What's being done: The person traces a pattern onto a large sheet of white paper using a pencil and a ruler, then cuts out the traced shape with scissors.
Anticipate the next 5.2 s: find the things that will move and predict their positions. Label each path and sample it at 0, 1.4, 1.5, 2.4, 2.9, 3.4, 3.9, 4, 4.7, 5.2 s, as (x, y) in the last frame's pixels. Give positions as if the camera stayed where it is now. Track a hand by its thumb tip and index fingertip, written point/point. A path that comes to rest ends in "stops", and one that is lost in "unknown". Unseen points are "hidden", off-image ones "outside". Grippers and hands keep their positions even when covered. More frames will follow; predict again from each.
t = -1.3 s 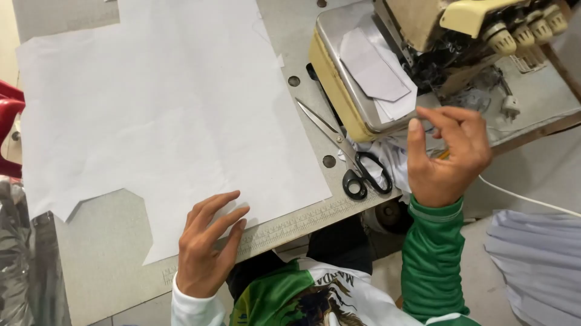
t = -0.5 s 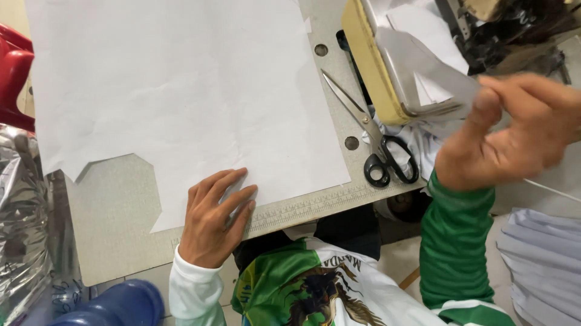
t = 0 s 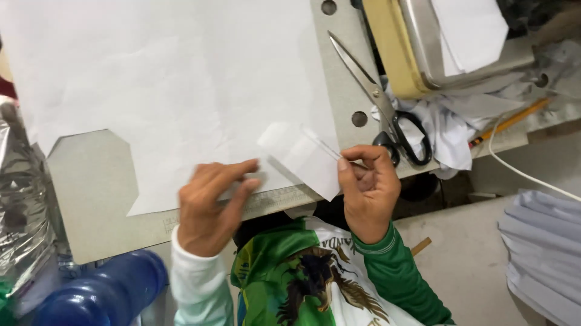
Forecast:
left hand: (258, 181)/(258, 165) (289, 151)/(295, 144) (290, 152)/(297, 143) (308, 168)/(301, 148) (302, 167)/(297, 148) (300, 165)/(296, 146) (304, 167)/(297, 147) (304, 167)/(297, 147) (262, 174)/(259, 167) (268, 177)/(259, 166)
right hand: (348, 160)/(349, 153) (341, 203)/(344, 197) (342, 203)/(348, 191) (343, 202)/(344, 189) (334, 186)/(336, 172) (333, 183)/(334, 173) (333, 182)/(332, 174) (329, 185)/(327, 174) (328, 184)/(326, 179) (328, 183)/(325, 179)

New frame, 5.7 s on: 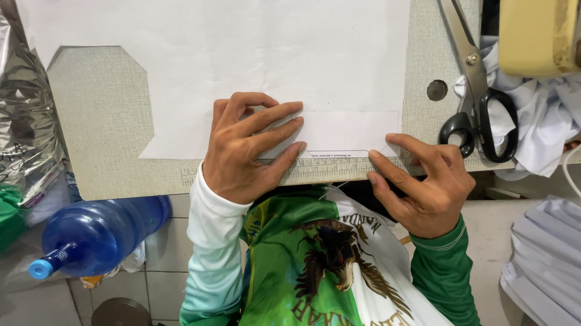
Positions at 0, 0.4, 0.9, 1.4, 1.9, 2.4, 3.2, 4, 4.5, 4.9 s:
left hand: (305, 139)/(300, 127) (303, 140)/(301, 125) (353, 166)/(358, 147) (360, 174)/(357, 147) (360, 172)/(357, 147) (357, 171)/(355, 148) (246, 129)/(242, 123) (320, 144)/(357, 148) (329, 152)/(361, 147) (321, 157)/(369, 138)

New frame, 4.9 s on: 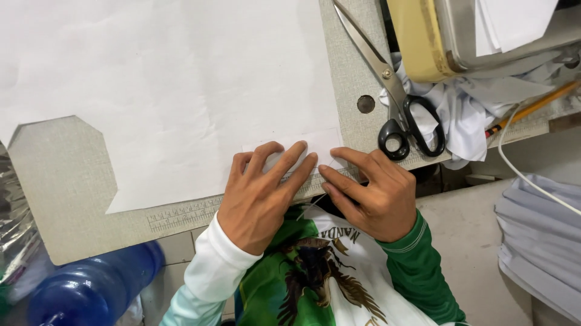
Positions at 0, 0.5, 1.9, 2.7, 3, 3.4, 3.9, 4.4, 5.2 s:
yellow pencil: (532, 108) (532, 108) (519, 139) (404, 196) (389, 192) (384, 187) (379, 186) (389, 213) (425, 162)
left hand: (275, 182)/(312, 157) (272, 181)/(318, 153) (278, 179)/(318, 155) (283, 179)/(318, 155) (330, 194)/(320, 155) (337, 200)/(323, 153) (336, 198)/(325, 154) (333, 199)/(325, 155) (281, 184)/(323, 155)
right hand: (323, 179)/(322, 167) (326, 178)/(325, 167) (485, 155)/(477, 156) (417, 212)/(420, 188) (380, 183)/(374, 178) (376, 181)/(372, 171) (371, 181)/(365, 173) (374, 195)/(365, 193) (398, 158)/(389, 162)

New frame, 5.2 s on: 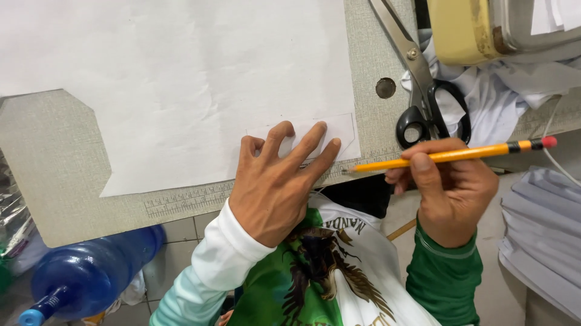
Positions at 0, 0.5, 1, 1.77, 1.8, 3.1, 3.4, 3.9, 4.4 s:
yellow pencil: (449, 156) (431, 134) (430, 127) (486, 126) (491, 131) (360, 151) (356, 152) (355, 152) (409, 101)
left hand: (287, 173)/(334, 144) (297, 168)/(333, 142) (319, 167)/(333, 141) (321, 167)/(334, 143) (321, 166)/(333, 143) (318, 166)/(329, 138) (316, 160)/(322, 144) (349, 189)/(327, 145) (347, 193)/(326, 150)
right hand: (418, 150)/(406, 154) (399, 130)/(391, 140) (396, 124)/(390, 135) (470, 110)/(460, 118) (483, 115)/(475, 122) (347, 134)/(343, 146) (345, 134)/(341, 146) (336, 139)/(338, 146) (389, 94)/(417, 68)

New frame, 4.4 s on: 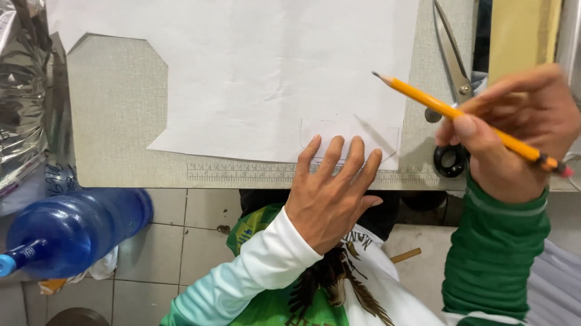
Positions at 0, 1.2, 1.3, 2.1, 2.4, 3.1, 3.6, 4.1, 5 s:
yellow pencil: (472, 123) (393, 103) (393, 102) (426, 113) (454, 119) (497, 135) (474, 121) (499, 132) (505, 136)
right hand: (455, 113)/(487, 96) (370, 104)/(376, 98) (369, 103)/(377, 99) (388, 111)/(392, 103) (416, 119)/(419, 110) (459, 142)/(458, 122) (434, 115)/(433, 111) (463, 136)/(460, 119) (468, 134)/(474, 124)

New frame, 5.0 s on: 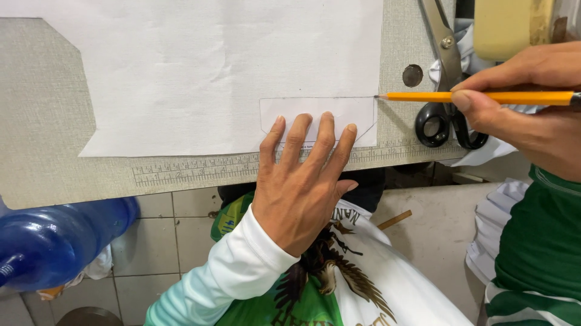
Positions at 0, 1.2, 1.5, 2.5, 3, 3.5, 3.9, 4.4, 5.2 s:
yellow pencil: (495, 98) (329, 100) (310, 98) (278, 88) (273, 83) (264, 75) (251, 82) (223, 112) (217, 180)
left hand: (352, 183)/(352, 129) (352, 182)/(341, 140) (336, 172)/(305, 154) (254, 85)/(273, 82) (260, 81)/(252, 102) (245, 60)/(292, 45) (244, 46)/(232, 76) (188, 71)/(211, 66) (228, 150)/(233, 145)
right hand: (453, 98)/(460, 86) (353, 123)/(347, 79) (330, 126)/(330, 117) (343, 126)/(285, 122) (324, 134)/(278, 119) (319, 135)/(279, 123) (318, 132)/(280, 122) (316, 135)/(281, 124) (314, 137)/(272, 127)

